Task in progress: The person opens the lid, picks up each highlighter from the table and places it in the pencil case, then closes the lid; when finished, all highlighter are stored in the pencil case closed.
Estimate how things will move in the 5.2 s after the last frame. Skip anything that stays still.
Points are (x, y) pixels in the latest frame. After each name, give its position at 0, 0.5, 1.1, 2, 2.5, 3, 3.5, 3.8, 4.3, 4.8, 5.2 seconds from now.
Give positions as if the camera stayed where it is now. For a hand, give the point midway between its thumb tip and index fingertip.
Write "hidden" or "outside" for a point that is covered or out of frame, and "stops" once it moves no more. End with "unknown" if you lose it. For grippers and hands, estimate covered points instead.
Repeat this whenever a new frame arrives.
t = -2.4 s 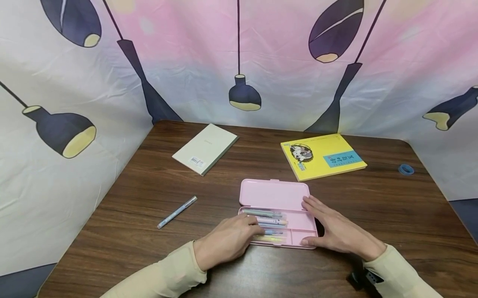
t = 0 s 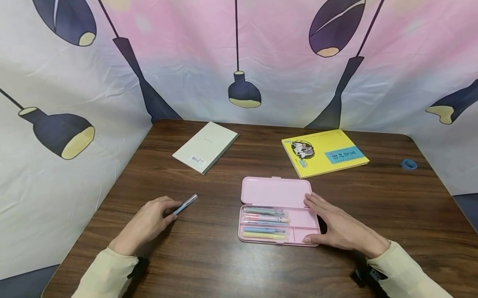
light blue highlighter pen: (179, 209) (179, 209) (183, 208) (258, 215) (267, 230) (266, 233) (267, 233) (267, 233) (262, 231) stops
left hand: (173, 210) (173, 211) (177, 210) (244, 219) (254, 233) (254, 236) (255, 235) (256, 235) (249, 203) (247, 178) (250, 176)

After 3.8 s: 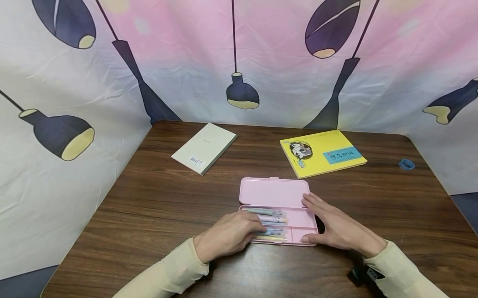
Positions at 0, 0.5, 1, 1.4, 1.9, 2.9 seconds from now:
left hand: (254, 235) (247, 203) (245, 179) (248, 177) (248, 190) (251, 229)

